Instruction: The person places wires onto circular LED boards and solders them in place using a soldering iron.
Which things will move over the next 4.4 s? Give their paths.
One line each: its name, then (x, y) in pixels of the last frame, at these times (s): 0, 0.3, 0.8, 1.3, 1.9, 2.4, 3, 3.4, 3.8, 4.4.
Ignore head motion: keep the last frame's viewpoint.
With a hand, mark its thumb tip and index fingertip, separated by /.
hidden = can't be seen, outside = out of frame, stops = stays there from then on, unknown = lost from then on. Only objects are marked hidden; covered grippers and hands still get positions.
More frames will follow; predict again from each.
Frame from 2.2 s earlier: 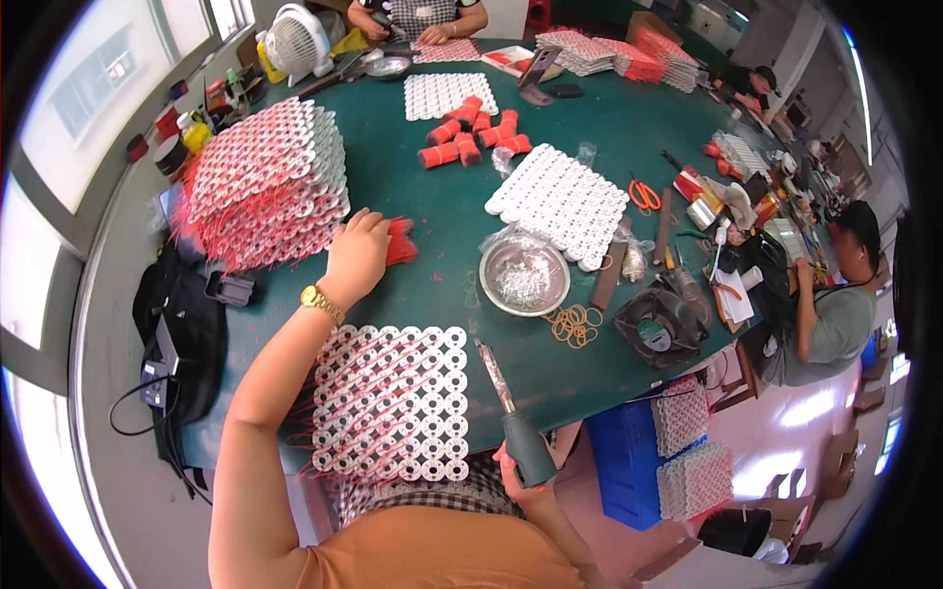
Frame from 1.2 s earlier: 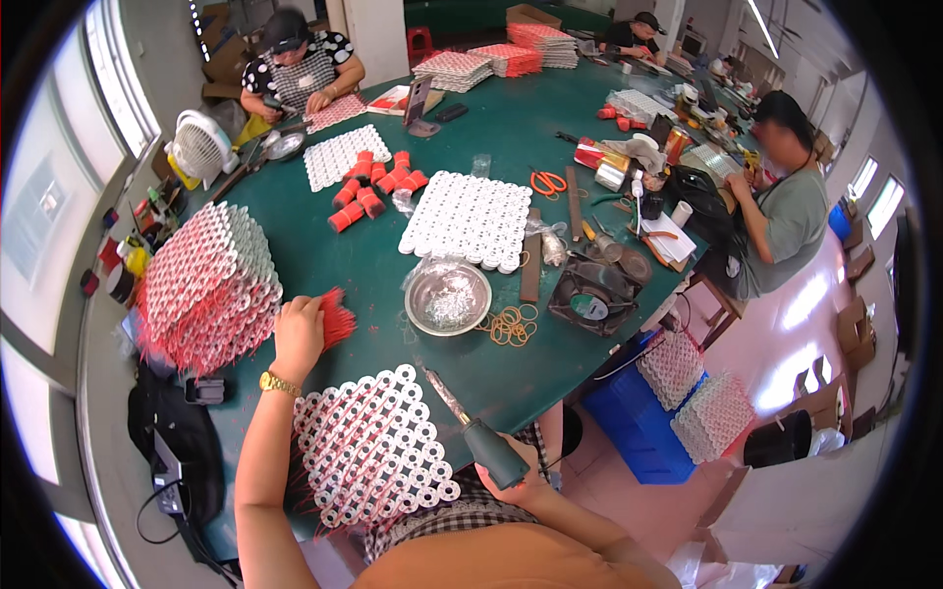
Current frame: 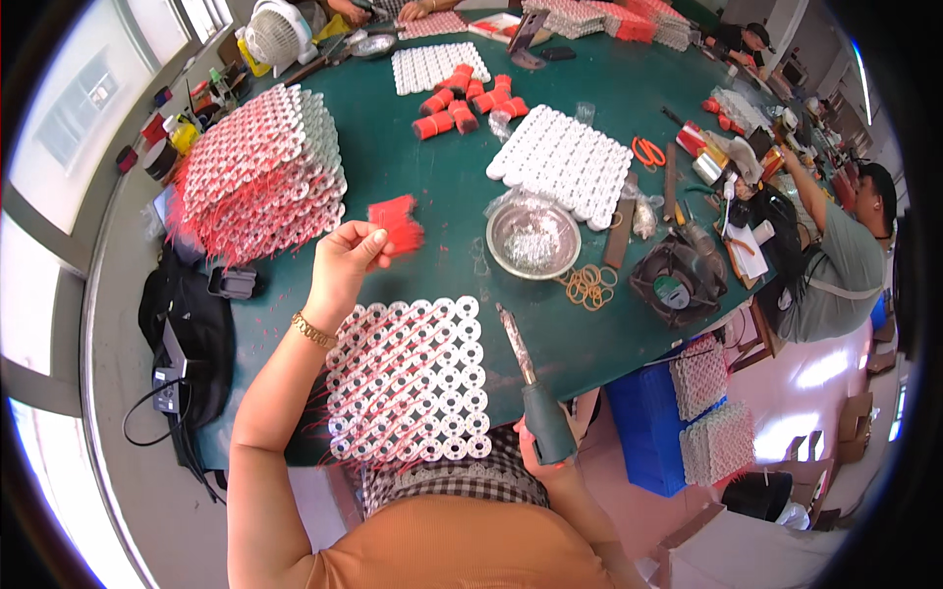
soldering iron with dark green handle: (533, 387) (530, 383) (521, 425) (524, 438) (524, 441) (586, 450) (553, 436) (531, 449) (534, 456) (538, 458)
small bunch of red wires: (383, 240) (419, 321) (437, 356) (434, 362) (436, 361) (421, 357) (432, 382) (434, 375) stops
left hand: (381, 231)/(382, 233) (421, 324)/(413, 333) (432, 357)/(427, 361) (438, 360)/(433, 366) (440, 359)/(435, 364) (432, 351)/(425, 352) (427, 386)/(417, 389) (433, 377)/(427, 382) stops
right hand: (518, 427)/(526, 401) (518, 419)/(525, 394) (510, 465)/(518, 440) (508, 483)/(520, 456) (507, 487)/(517, 460) (574, 465)/(584, 451) (525, 473)/(529, 459) (515, 479)/(518, 475) (522, 494)/(525, 475) (513, 497)/(527, 473)

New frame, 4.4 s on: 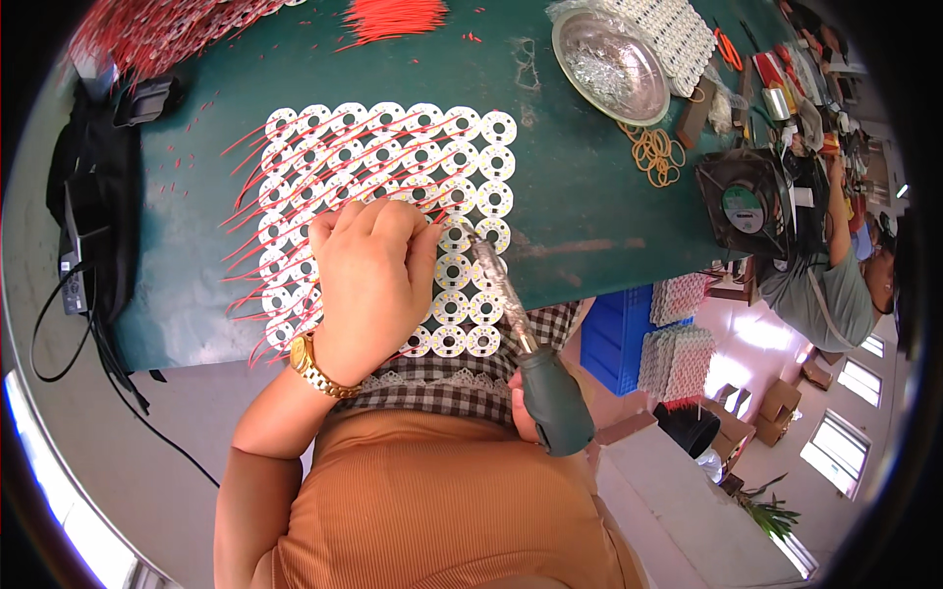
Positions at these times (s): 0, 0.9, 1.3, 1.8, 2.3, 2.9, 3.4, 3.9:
soldering iron with dark green handle: (533, 352) (535, 354) (531, 356) (561, 364) (535, 367) (530, 365) (549, 373) (544, 384)
small bunch of red wires: (433, 222) (442, 244) (446, 243) (430, 260) (441, 266) (441, 259) (408, 300) (451, 282)
left hand: (426, 228)/(419, 235) (437, 248)/(429, 252) (437, 247)/(429, 251) (420, 270)/(414, 272) (435, 279)/(420, 288) (436, 274)/(416, 284) (411, 305)/(394, 316) (443, 287)/(434, 291)
right hand: (497, 397)/(518, 369) (518, 393)/(522, 381) (506, 398)/(519, 379) (524, 392)/(527, 380) (506, 412)/(518, 385) (506, 404)/(519, 384) (517, 408)/(528, 391) (528, 411)/(532, 405)

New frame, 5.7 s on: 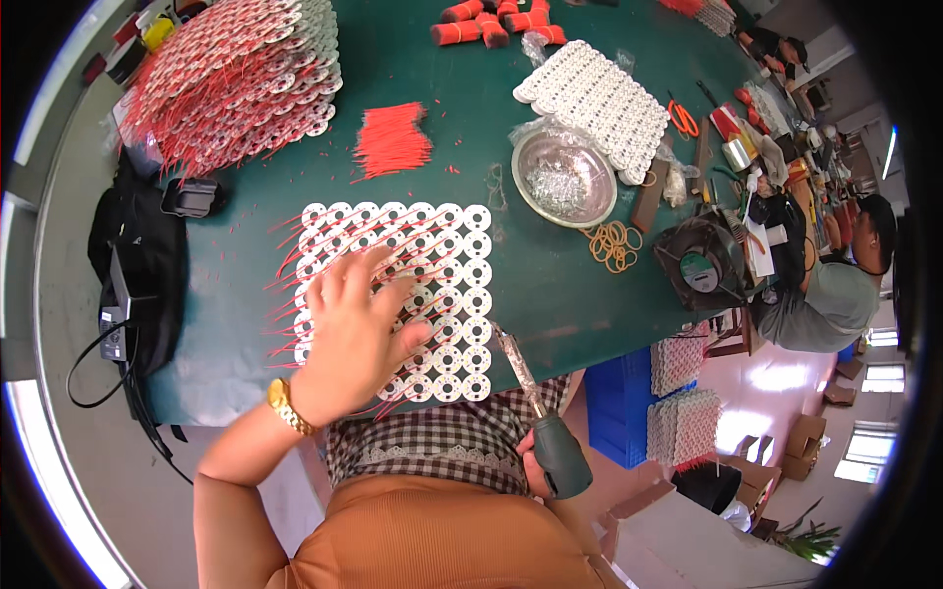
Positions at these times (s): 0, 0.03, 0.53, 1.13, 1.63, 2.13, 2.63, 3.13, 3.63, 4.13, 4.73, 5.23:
soldering iron with dark green handle: (542, 417) (544, 413) (537, 412) (534, 403) (537, 422) (509, 426) (508, 428) (541, 431) (530, 439) (523, 443) (546, 436) (535, 454)
small bunch of red wires: hidden hidden hidden (402, 175) (435, 340) (426, 350) (428, 347) (427, 361) (441, 363) (439, 362) (436, 356) (427, 383)
left hand: (417, 323)/(407, 271) (406, 297)/(401, 253) (390, 140)/(389, 132) (401, 183)/(398, 174) (429, 347)/(425, 347) (424, 354)/(417, 357) (426, 353)/(417, 358) (426, 362)/(424, 362) (431, 366)/(430, 368) (431, 368)/(425, 371) (423, 364)/(418, 367) (422, 384)/(419, 384)
right hand: (524, 443)/(524, 440) (524, 442)/(525, 440) (517, 446)/(520, 436) (521, 433)/(522, 434) (522, 453)/(518, 445) (492, 466)/(505, 443) (497, 469)/(507, 445) (527, 460)/(527, 453) (527, 469)/(521, 459) (518, 476)/(527, 455) (520, 471)/(531, 454) (516, 490)/(527, 470)

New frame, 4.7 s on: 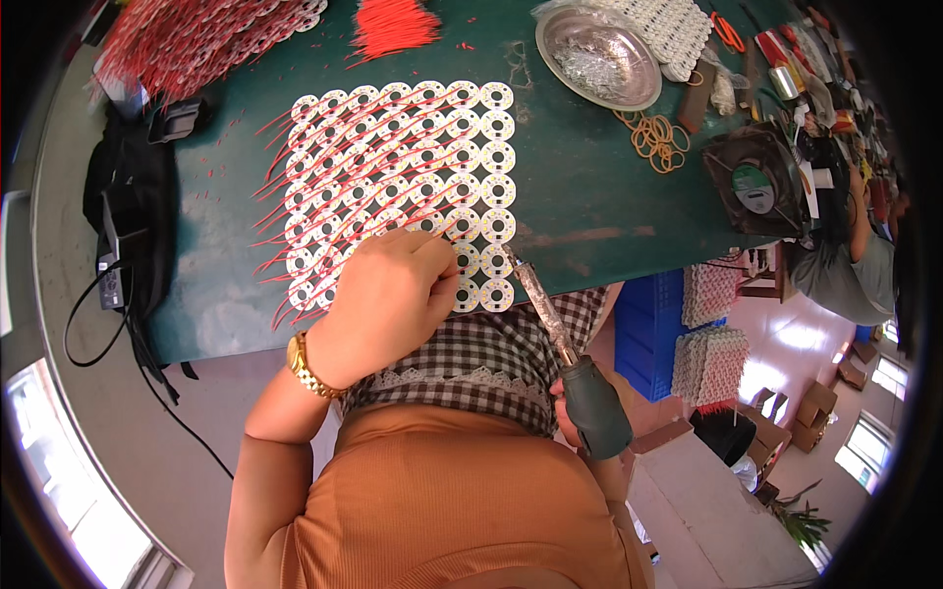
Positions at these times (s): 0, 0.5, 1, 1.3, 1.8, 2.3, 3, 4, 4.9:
soldering iron with dark green handle: (573, 362) (561, 383) (548, 387) (549, 387) (577, 368) (566, 356) (561, 362) (553, 406) (584, 403)
small bunch of red wires: (452, 262) (442, 295) (447, 291) (447, 290) hidden hidden hidden hidden hidden
small bunch of red wires: hidden hidden hidden hidden hidden hidden (435, 269) (450, 298) (445, 299)
left hand: (437, 272)/(431, 275) (436, 296)/(433, 296) (437, 295)/(434, 297) (434, 294)/(433, 294) (406, 157)/(390, 159) (394, 26)/(385, 19) (418, 269)/(414, 269) (440, 308)/(436, 306) (439, 309)/(435, 307)
right hand: (543, 400)/(557, 382) (538, 423)/(552, 400) (543, 417)/(551, 402) (541, 415)/(549, 396) (545, 408)/(552, 391) (540, 382)/(545, 389) (529, 399)/(544, 382) (543, 429)/(560, 426) (572, 425)/(564, 411)

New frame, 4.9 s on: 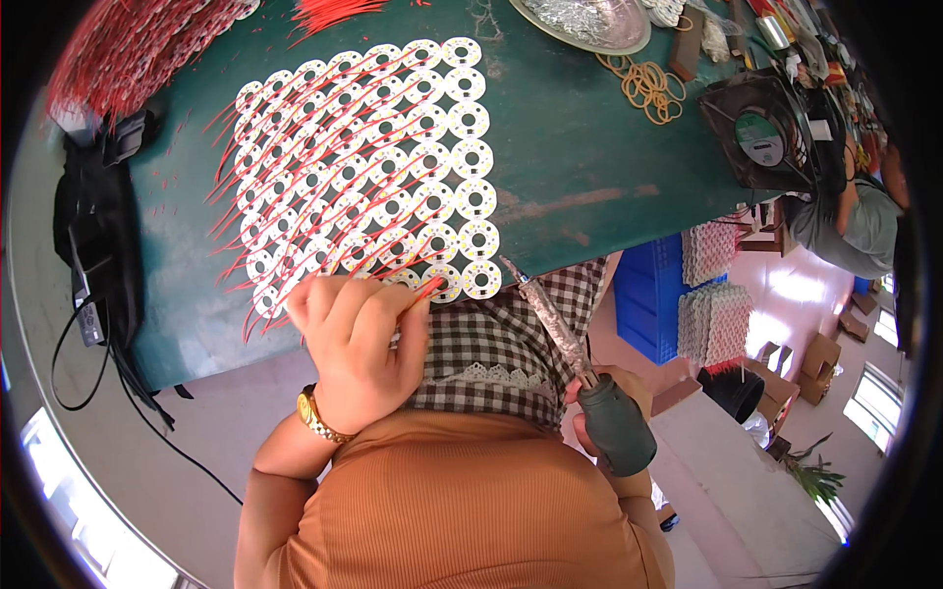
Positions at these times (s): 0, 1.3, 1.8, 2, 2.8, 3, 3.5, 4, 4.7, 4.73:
soldering iron with dark green handle: (592, 383) (580, 394) (602, 388) (595, 393) (574, 394) (571, 396) (590, 395) (584, 367) (567, 362) (567, 362)
small bunch of red wires: (424, 290) (457, 280) (469, 299) (469, 297) (467, 289) (467, 291) (469, 288) (473, 245) stops
left hand: (420, 302)/(414, 302) (444, 286)/(443, 290) (463, 313)/(455, 310) (458, 300)/(448, 312) (454, 293)/(448, 311) (454, 292)/(449, 310) (455, 292)/(451, 307) (464, 253)/(451, 260) stops
right hand: (581, 406)/(571, 393) (568, 414)/(577, 393) (562, 422)/(577, 388) (559, 425)/(573, 400) (564, 421)/(565, 407) (563, 419)/(568, 402) (571, 420)/(577, 404) (562, 403)/(564, 392) (545, 408)/(563, 380) (546, 408)/(566, 378)

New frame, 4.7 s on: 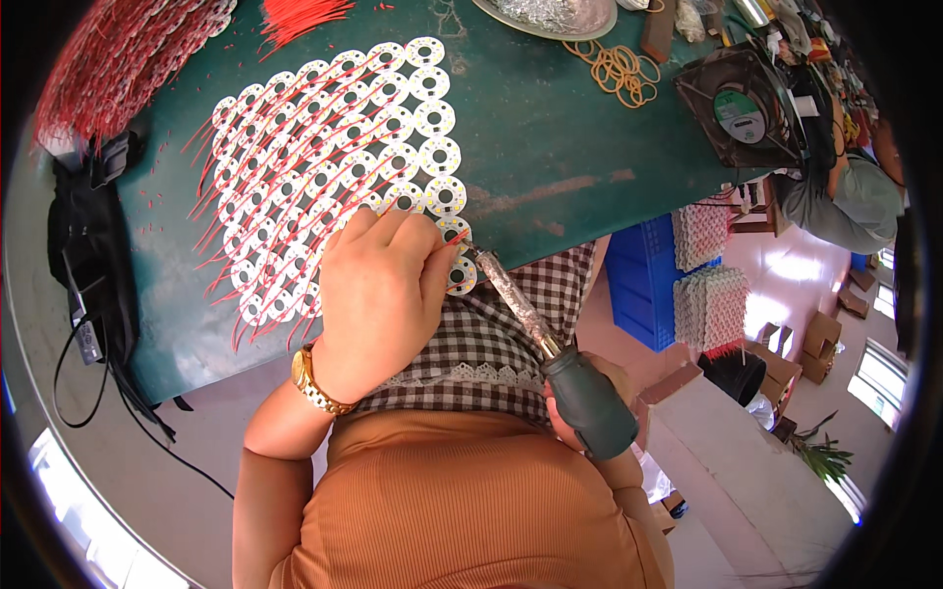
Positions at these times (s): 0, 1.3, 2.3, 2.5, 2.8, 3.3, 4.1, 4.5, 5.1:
soldering iron with dark green handle: (557, 355) (574, 353) (549, 340) (544, 341) (545, 342) (546, 348) (552, 329) (547, 331) (583, 335)
small bunch of red wires: (454, 240) (452, 242) (434, 236) (433, 237) (435, 234) (434, 237) (438, 215) (436, 214) (432, 239)
left hand: (441, 247)/(426, 258) (445, 247)/(427, 259) (415, 241)/(408, 251) (414, 242)/(407, 251) (418, 247)/(409, 248) (418, 243)/(411, 250) (423, 226)/(413, 227) (423, 220)/(416, 224) (420, 255)/(423, 242)
right hand: (538, 402)/(556, 371) (541, 386)/(549, 366) (539, 377)/(539, 369) (534, 375)/(541, 363) (526, 395)/(541, 364) (537, 388)/(551, 366) (525, 377)/(543, 350) (536, 361)/(545, 351) (540, 378)/(549, 350)

